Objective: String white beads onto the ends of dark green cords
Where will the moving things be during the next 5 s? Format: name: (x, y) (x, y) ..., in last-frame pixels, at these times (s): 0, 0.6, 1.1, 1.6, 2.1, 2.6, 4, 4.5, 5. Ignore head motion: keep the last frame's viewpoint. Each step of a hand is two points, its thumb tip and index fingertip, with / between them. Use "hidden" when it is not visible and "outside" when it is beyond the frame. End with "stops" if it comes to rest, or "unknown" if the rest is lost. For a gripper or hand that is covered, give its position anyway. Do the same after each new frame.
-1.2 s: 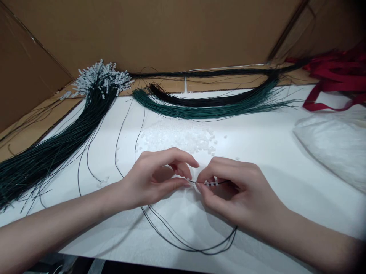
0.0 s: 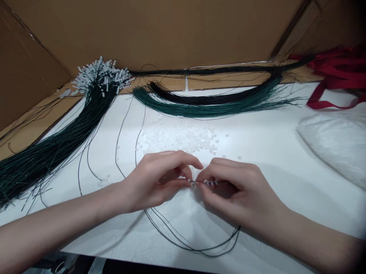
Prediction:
left hand: (189, 182)/(199, 170) (188, 182)/(201, 170) (189, 180)/(202, 169) (193, 183)/(200, 163) (193, 185)/(198, 162) (193, 185)/(199, 163) (193, 185)/(199, 163) (192, 185)/(200, 165) (194, 185)/(201, 162)

